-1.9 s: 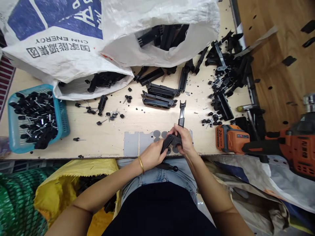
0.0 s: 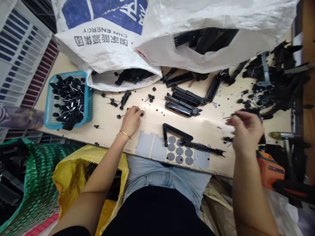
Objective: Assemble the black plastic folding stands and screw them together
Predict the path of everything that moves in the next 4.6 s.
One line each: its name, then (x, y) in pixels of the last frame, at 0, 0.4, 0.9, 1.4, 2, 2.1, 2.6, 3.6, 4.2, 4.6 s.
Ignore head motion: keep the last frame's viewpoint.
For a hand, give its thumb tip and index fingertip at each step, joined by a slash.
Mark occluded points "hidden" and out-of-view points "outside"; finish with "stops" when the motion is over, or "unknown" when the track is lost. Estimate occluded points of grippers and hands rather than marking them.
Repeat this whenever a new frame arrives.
black hinged stand body: (177, 132) (177, 132) (177, 133) (175, 132) (174, 132) (172, 133) (172, 131) (188, 158) (186, 166) (183, 165)
black forked stand arm: (203, 147) (203, 147) (204, 147) (203, 147) (203, 145) (199, 146) (198, 144) (209, 135) (215, 141) (210, 140)
black-knobbed screw: (232, 117) (199, 137) (191, 138) hidden hidden hidden hidden hidden hidden hidden
small black knob nut: (142, 114) (159, 120) (162, 128) (160, 126) hidden hidden hidden hidden hidden hidden
left hand: (138, 117)/(144, 113) (159, 118)/(155, 117) (167, 128)/(164, 127) (166, 129)/(162, 127) (169, 143)/(156, 125) (165, 140)/(156, 124) (163, 138)/(158, 122) (191, 167)/(189, 162) (189, 155)/(193, 167) (191, 158)/(192, 154)
right hand: (231, 116)/(233, 111) (199, 138)/(200, 136) (191, 140)/(188, 135) (189, 145)/(189, 135) (177, 140)/(175, 126) (170, 135)/(161, 123) (170, 133)/(160, 122) (202, 142)/(194, 149) (199, 149)/(197, 154) (197, 144)/(193, 151)

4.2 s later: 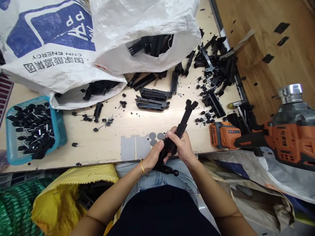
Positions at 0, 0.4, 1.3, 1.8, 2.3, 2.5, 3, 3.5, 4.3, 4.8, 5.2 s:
black hinged stand body: (164, 151) (163, 151) (160, 137) (158, 149) (151, 165) (151, 161) (174, 170) (153, 120) (154, 118) stops
black forked stand arm: (183, 123) (180, 123) (181, 119) (175, 151) (170, 169) (169, 166) (196, 167) (154, 117) (153, 115) hidden hidden
black stand channel piece: (174, 82) (174, 82) (174, 82) (174, 82) (174, 82) (174, 82) (174, 82) (174, 82) (174, 82) (190, 80) (164, 139)
short black ball-end arm: (98, 111) (98, 111) (98, 111) (98, 111) (98, 111) (98, 111) (98, 111) (98, 111) (98, 111) (113, 120) (127, 127)
left hand: (162, 140)/(172, 151) (164, 143)/(169, 140) (161, 142)/(155, 121) (158, 153)/(165, 136) (158, 177)/(162, 156) (155, 172)/(160, 151) (182, 181)/(180, 144) (167, 132)/(168, 121) (142, 121)/(143, 120) (108, 107)/(104, 101) (126, 129)/(126, 123)
right hand: (167, 132)/(169, 138) (166, 128)/(167, 136) (169, 121)/(170, 124) (174, 152)/(177, 152) (156, 179)/(171, 181) (156, 174)/(170, 178) (183, 136)/(158, 133) (173, 125)/(175, 120) (170, 112)/(169, 110) (186, 87)/(195, 80) (165, 144)/(164, 135)

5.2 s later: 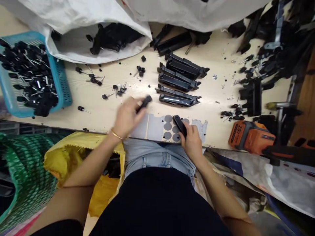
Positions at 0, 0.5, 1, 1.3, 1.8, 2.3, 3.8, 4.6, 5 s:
short black ball-end arm: (143, 104) (169, 118) (172, 121) (175, 120) (174, 121) (174, 121) (165, 137) (181, 157) (178, 158)
black forked stand arm: (250, 31) (250, 31) (250, 31) (250, 31) (250, 31) (250, 31) (213, 124) (215, 118) (212, 114)
left hand: (143, 108)/(143, 100) (172, 118)/(171, 112) (173, 121)/(174, 115) (174, 120)/(175, 114) (175, 121)/(176, 117) (177, 119)/(180, 113) (175, 123)/(174, 120) (191, 130)/(183, 137) (182, 135)/(179, 134)
right hand: (181, 133)/(183, 123) (177, 126)/(176, 114) (179, 127)/(178, 114) (180, 126)/(180, 114) (180, 128)/(179, 114) (181, 128)/(180, 113) (205, 105)/(213, 108) (198, 117)/(196, 124) (194, 116)/(192, 124)

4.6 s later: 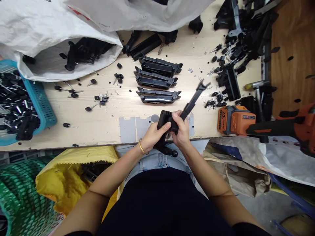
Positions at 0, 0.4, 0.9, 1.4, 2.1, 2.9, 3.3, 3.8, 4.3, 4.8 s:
black stand channel piece: (163, 125) (164, 125) (165, 131) (166, 132) (161, 123) (165, 122) (165, 120) (165, 119) (155, 115) (155, 115)
short black ball-end arm: (168, 151) (169, 153) (172, 158) (168, 160) hidden hidden hidden hidden (142, 125) (142, 125)
black forked stand arm: (190, 106) (186, 103) (181, 107) (182, 110) (183, 123) (186, 123) (184, 123) (185, 121) (179, 121) (179, 121)
black-knobbed screw: hidden hidden hidden hidden hidden hidden hidden hidden (212, 58) (181, 113)
left hand: (173, 123)/(169, 131) (169, 130)/(167, 130) (166, 135)/(165, 132) (165, 137)/(164, 133) (159, 127)/(160, 120) (163, 124)/(165, 117) (162, 122)/(165, 114) (163, 122)/(165, 113) (136, 96)/(140, 92) (112, 83)/(115, 76)
right hand: (177, 109)/(178, 116) (173, 109)/(174, 117) (167, 113)/(171, 121) (168, 117)/(172, 125) (179, 128)/(182, 133) (169, 128)/(168, 118) (168, 125)/(169, 115) (179, 116)/(177, 109) (211, 58)/(215, 54) (182, 112)/(179, 109)

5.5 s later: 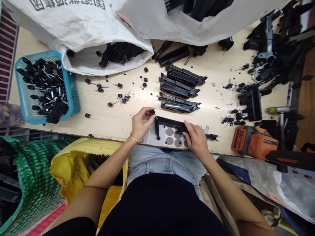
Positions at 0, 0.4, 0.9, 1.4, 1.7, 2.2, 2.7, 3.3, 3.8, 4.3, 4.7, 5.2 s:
black stand channel piece: (171, 123) (171, 123) (171, 123) (177, 125) (173, 137) (170, 184) (189, 185) (179, 113) (180, 102) (176, 102) stops
black forked stand arm: (200, 134) (201, 135) (203, 134) (205, 135) (199, 147) (190, 190) (217, 193) hidden hidden hidden hidden hidden
black stand channel piece: (174, 56) (174, 56) (174, 56) (174, 56) (174, 56) (174, 56) (174, 56) (171, 52) (203, 118) (190, 128) (184, 124) (183, 127)
short black ball-end arm: hidden hidden hidden hidden hidden hidden hidden hidden hidden (122, 63) (173, 123) (173, 132)
small black knob nut: (152, 112) (156, 119) (155, 120) hidden hidden hidden hidden hidden hidden hidden hidden hidden
left hand: (155, 115)/(154, 110) (155, 121)/(160, 115) (154, 123)/(159, 117) (163, 129)/(177, 120) (166, 134)/(178, 125) (189, 212)/(181, 174) (194, 207)/(196, 164) (191, 121)/(197, 98) (182, 96)/(182, 76) (129, 67)/(127, 63) (177, 125)/(177, 119) (182, 124)/(183, 120)
right hand: (184, 132)/(183, 121) (185, 136)/(185, 124) (190, 133)/(184, 122) (189, 132)/(185, 121) (180, 146)/(178, 136) (183, 216)/(192, 194) (187, 137)/(168, 128) (177, 49)/(175, 50) (195, 125)/(198, 114) (189, 131)/(191, 125) (182, 128)/(183, 118) (181, 127)/(181, 122)

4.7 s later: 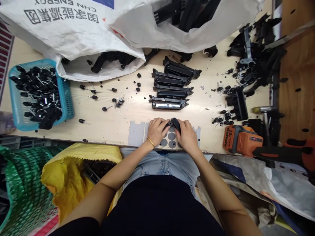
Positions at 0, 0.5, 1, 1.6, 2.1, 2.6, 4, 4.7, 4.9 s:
short black ball-end arm: (166, 125) (167, 133) (170, 133) (171, 135) (164, 127) (166, 126) (169, 123) (171, 122) (167, 123)
left hand: (170, 127)/(170, 121) (175, 125)/(176, 122) (177, 123)/(175, 124) (174, 118)/(173, 121) (167, 127)/(166, 121) (170, 126)/(170, 120) (175, 123)/(175, 119) (176, 121)/(176, 118) (171, 122)/(173, 118)
right hand: (175, 129)/(176, 120) (174, 128)/(174, 124) (176, 127)/(175, 127) (186, 124)/(179, 125) (177, 131)/(176, 121) (177, 131)/(176, 121) (178, 131)/(177, 119) (178, 131)/(178, 118) (184, 128)/(181, 118)

